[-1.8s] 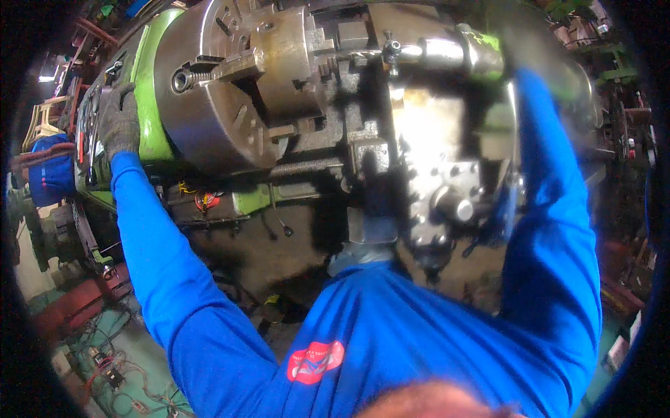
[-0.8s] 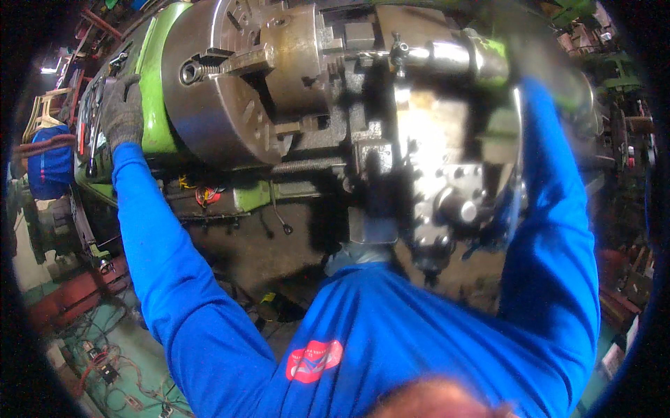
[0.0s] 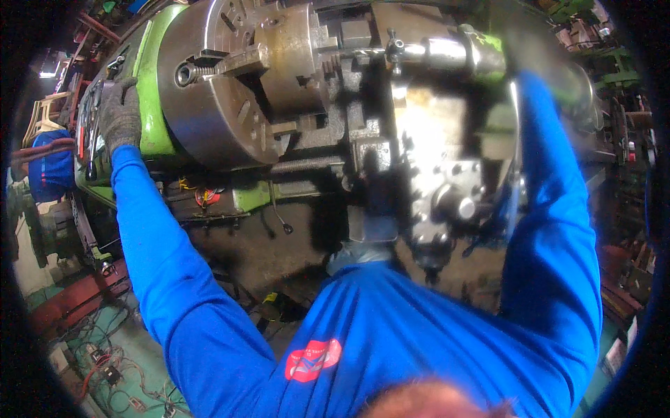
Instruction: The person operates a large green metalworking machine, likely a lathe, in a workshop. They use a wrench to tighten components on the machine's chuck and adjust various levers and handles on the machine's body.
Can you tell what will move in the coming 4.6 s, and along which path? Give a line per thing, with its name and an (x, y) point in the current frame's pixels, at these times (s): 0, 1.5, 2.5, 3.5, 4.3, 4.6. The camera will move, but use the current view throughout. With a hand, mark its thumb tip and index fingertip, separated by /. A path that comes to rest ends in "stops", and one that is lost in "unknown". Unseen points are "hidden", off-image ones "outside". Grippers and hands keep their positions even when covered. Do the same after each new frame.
left hand: (132, 89)/(131, 80) (132, 88)/(127, 81) (125, 85)/(118, 84) (119, 91)/(115, 94) (134, 73)/(124, 81) (127, 92)/(122, 94)

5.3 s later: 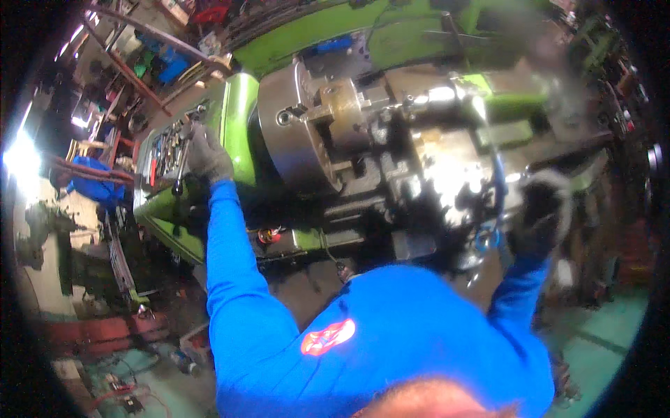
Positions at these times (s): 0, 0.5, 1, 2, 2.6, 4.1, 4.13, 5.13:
long silver metal wrench: hidden (366, 225) (377, 227) hidden hidden (439, 137) (439, 136) hidden
left hand: (208, 129)/(204, 126) (343, 219)/(336, 197) (337, 241)/(335, 227) (239, 132)/(236, 132) (236, 132)/(233, 136) (242, 130)/(238, 137) (241, 132)/(237, 138) (235, 132)/(232, 140)
right hand: (561, 193)/(540, 174) (339, 260)/(339, 243) (358, 230)/(350, 223) (403, 140)/(404, 127) (410, 125)/(412, 120) (401, 121)/(409, 113) (401, 122)/(409, 114) (400, 129)/(401, 125)

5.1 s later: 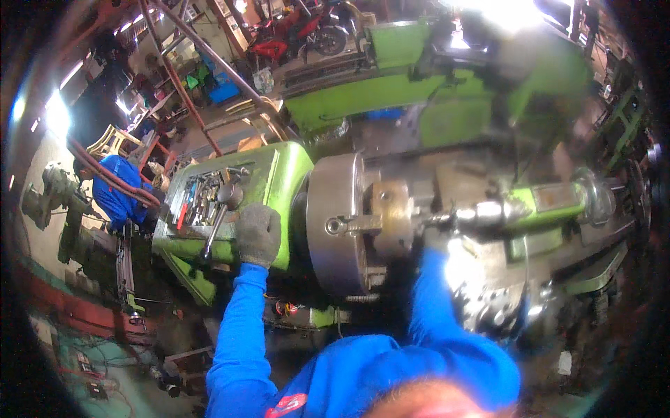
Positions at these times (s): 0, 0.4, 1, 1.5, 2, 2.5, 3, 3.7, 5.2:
right hand: (435, 224)/(437, 219) (440, 220)/(446, 215) (438, 225)/(443, 216) (437, 220)/(439, 215) (443, 224)/(447, 216) (453, 223)/(452, 219) (444, 222)/(452, 216) (454, 222)/(461, 217) (441, 230)/(454, 233)

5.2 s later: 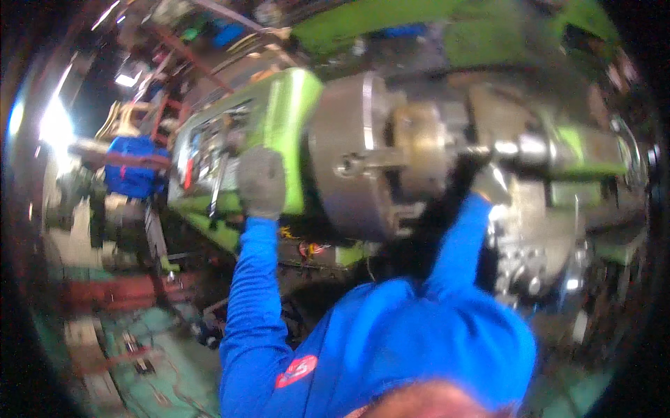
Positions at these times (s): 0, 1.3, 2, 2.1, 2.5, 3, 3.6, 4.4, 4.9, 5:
long silver metal wrench: (499, 180) hidden hidden hidden (418, 291) (427, 304) (426, 297) (465, 247) (481, 221) (480, 215)
left hand: (281, 156)/(276, 161) (283, 149)/(280, 154) (288, 144)/(284, 152) (290, 140)/(286, 146) (340, 257)/(341, 245) (398, 304)/(401, 289) (403, 306)/(401, 300) (457, 205)/(458, 198) (485, 176)/(486, 174) (484, 169)/(489, 170)
right hand: (478, 163)/(492, 168) (491, 162)/(499, 155) (448, 213)/(458, 211) (449, 228)/(450, 224) (450, 295)/(440, 288) (426, 306)/(424, 301) (547, 355)/(544, 351) (615, 268)/(612, 264) (560, 131)/(569, 114) (555, 129)/(564, 115)

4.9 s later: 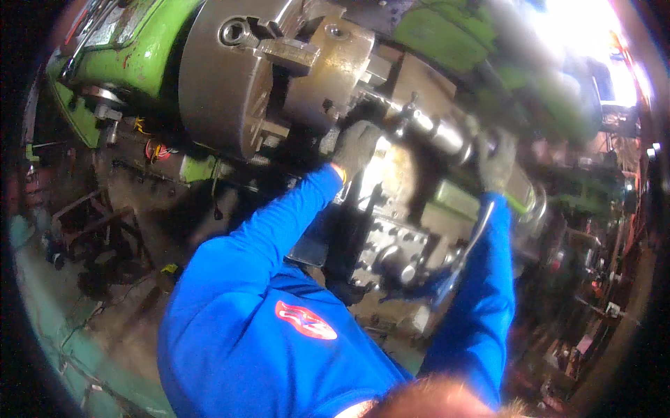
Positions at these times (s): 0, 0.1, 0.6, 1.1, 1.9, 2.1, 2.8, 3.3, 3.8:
long silver metal wrench: (354, 180) (353, 174) (356, 157) (356, 154) (356, 151) (357, 153) (355, 157) (347, 154) (349, 152)
left hand: (376, 135)/(378, 135) (377, 129)/(381, 133) (377, 114)/(387, 115) (380, 128)/(383, 122) (384, 125)/(383, 110) (385, 125)/(384, 107) (378, 128)/(370, 100) (366, 121)/(374, 121) (370, 110)/(375, 115)
right hand: (480, 136)/(497, 129) (477, 132)/(491, 127) (477, 128)/(484, 128) stops

